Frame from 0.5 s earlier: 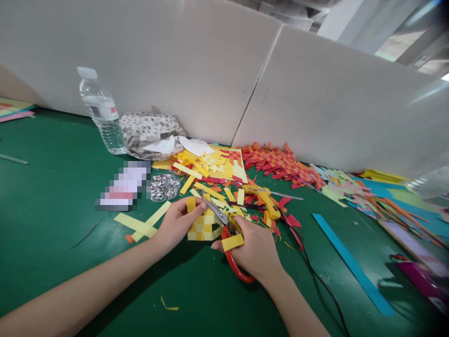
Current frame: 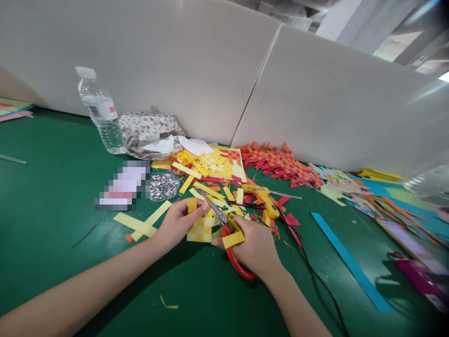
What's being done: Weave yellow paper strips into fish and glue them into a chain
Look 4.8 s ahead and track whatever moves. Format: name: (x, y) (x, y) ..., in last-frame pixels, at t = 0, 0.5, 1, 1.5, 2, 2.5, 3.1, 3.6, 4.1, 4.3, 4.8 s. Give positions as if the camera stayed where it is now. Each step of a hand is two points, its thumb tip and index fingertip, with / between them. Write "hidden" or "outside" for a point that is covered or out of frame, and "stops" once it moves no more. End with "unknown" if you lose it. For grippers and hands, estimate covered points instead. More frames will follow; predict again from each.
red and yellow handled scissors: (227, 224) (239, 217) (239, 216) (232, 217) (230, 220) (230, 220) (236, 218) (247, 215) (228, 220) stops
woven yellow paper fish: (201, 227) (202, 228) (205, 224) (205, 224) (205, 225) (205, 225) (213, 215) (211, 219) stops
left hand: (209, 206)/(208, 211) (202, 210)/(204, 199) (208, 203)/(202, 197) (208, 204)/(205, 207) (211, 205)/(208, 207) (211, 205)/(209, 206) (205, 201)/(204, 204) (206, 200)/(202, 200) (207, 202)/(206, 204) stops
right hand: (219, 236)/(235, 236) (229, 223)/(239, 219) (229, 223)/(239, 218) (226, 229)/(235, 220) (224, 233)/(234, 225) (223, 234)/(233, 225) (227, 227)/(238, 221) (235, 220)/(248, 209) (222, 232)/(233, 221) (221, 232)/(232, 221) (224, 230)/(233, 228)

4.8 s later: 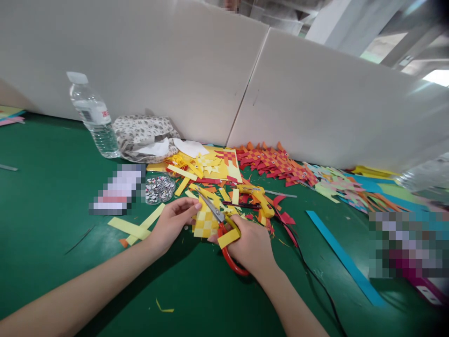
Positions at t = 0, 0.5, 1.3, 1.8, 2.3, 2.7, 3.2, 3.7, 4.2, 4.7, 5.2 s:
red and yellow handled scissors: (224, 222) (228, 220) (239, 213) (225, 221) (225, 222) (230, 219) (227, 221) (226, 222) (240, 215) stops
left hand: (201, 204)/(201, 205) (205, 209)/(204, 209) (199, 202)/(199, 203) (203, 205)/(203, 206) (203, 206)/(203, 207) (202, 206)/(203, 207) (203, 208)/(204, 208) (203, 208)/(204, 209) (202, 206)/(202, 206) (192, 197)/(201, 204) (206, 210)/(201, 209)
right hand: (219, 230)/(229, 228) (220, 228)/(232, 229) (229, 219)/(238, 214) (219, 230)/(229, 222) (218, 233)/(230, 228) (223, 227)/(233, 225) (219, 231)/(230, 224) (217, 231)/(232, 229) (226, 220)/(238, 221) (222, 226)/(235, 222) (221, 227)/(234, 221)

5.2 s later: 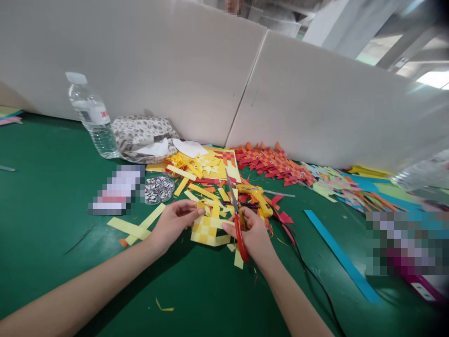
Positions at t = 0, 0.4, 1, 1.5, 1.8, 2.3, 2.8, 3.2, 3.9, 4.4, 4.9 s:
red and yellow handled scissors: (238, 214) (258, 208) (253, 209) (263, 207) (263, 207) (259, 208) (228, 220) (224, 221) (223, 224) stops
woven yellow paper fish: (205, 229) (206, 210) (217, 221) (220, 221) (219, 226) (216, 228) (207, 220) (207, 228) (206, 232) stops
left hand: (206, 210)/(200, 209) (194, 200)/(191, 196) (212, 242)/(224, 245) (204, 217)/(199, 234) (206, 212)/(204, 204) (206, 213)/(204, 216) (201, 206)/(197, 208) (206, 211)/(203, 209) (205, 208)/(200, 212) stops
right hand: (220, 226)/(233, 221) (236, 209)/(245, 212) (227, 217)/(241, 214) (235, 215)/(249, 211) (237, 217)/(249, 211) (235, 216)/(246, 211) (220, 227)/(232, 218) (217, 229)/(228, 221) (215, 232)/(226, 223) stops

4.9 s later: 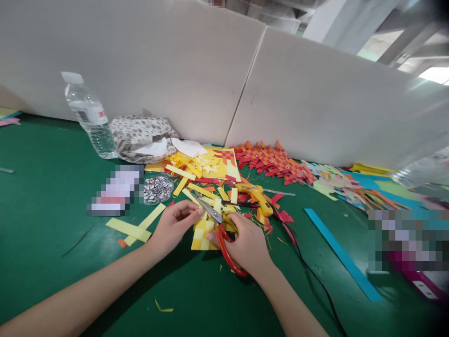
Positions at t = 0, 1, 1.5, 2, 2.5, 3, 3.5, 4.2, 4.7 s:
red and yellow handled scissors: (222, 225) (231, 217) (223, 221) (219, 223) stops
woven yellow paper fish: (203, 234) (203, 220) (204, 215) (204, 221) stops
left hand: (204, 211)/(200, 215) (200, 204)/(193, 203) (199, 202)/(196, 205) (200, 205)/(198, 209) (200, 206)/(199, 213) (201, 208)/(203, 208) (201, 210)/(203, 208) (201, 208)/(201, 210) (200, 207)/(195, 213)
right hand: (213, 232)/(224, 225) (222, 222)/(235, 219) (215, 225)/(230, 224) (209, 230)/(223, 225) (209, 231)/(224, 227) (209, 234)/(226, 232) stops

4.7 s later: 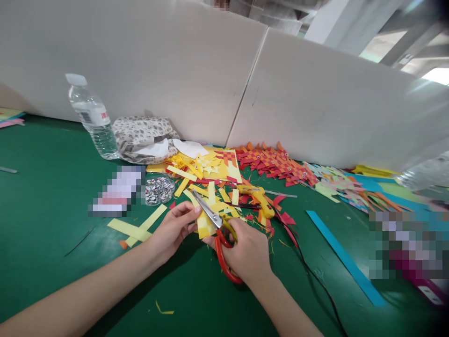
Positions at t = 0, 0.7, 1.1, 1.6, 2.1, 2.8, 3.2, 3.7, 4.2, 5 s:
red and yellow handled scissors: (221, 227) (221, 227) (238, 221) (240, 217) (240, 218) (237, 222) (231, 223) (223, 225) (224, 227) (234, 221)
woven yellow paper fish: (206, 226) (206, 225) (209, 219) (213, 230) (212, 230) (211, 234) (199, 232) (197, 232) stops
left hand: (201, 208)/(196, 214) (202, 209)/(196, 215) (200, 206)/(195, 211) (209, 214)/(205, 218) (211, 218)/(205, 221) (212, 220)/(209, 214) (204, 210)/(201, 211) (203, 209)/(200, 212) (204, 209)/(199, 212) (207, 216)/(203, 217)
right hand: (210, 234)/(229, 236) (210, 234)/(228, 233) (222, 225)/(238, 231) (218, 228)/(229, 211) (219, 227)/(234, 220) (214, 235)/(230, 224) (219, 231)/(232, 224) (215, 235)/(229, 226) (214, 237)/(231, 234) (222, 227)/(238, 233)

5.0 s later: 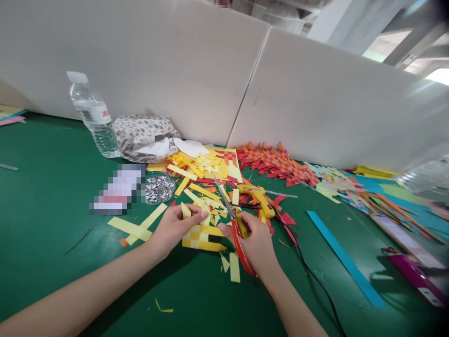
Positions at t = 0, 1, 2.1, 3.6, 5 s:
red and yellow handled scissors: (234, 221) (254, 212) (231, 222) (239, 222) (226, 226)
woven yellow paper fish: (196, 235) (213, 226) (212, 220) (214, 208) (209, 211)
left hand: (207, 215)/(203, 216) (206, 211)/(203, 205) (206, 210)/(197, 216) (203, 207)/(196, 212) (202, 211)/(179, 215)
right hand: (222, 227)/(238, 233) (234, 214)/(245, 215) (216, 230)/(228, 224) (224, 227)/(240, 227) (217, 233)/(233, 226)

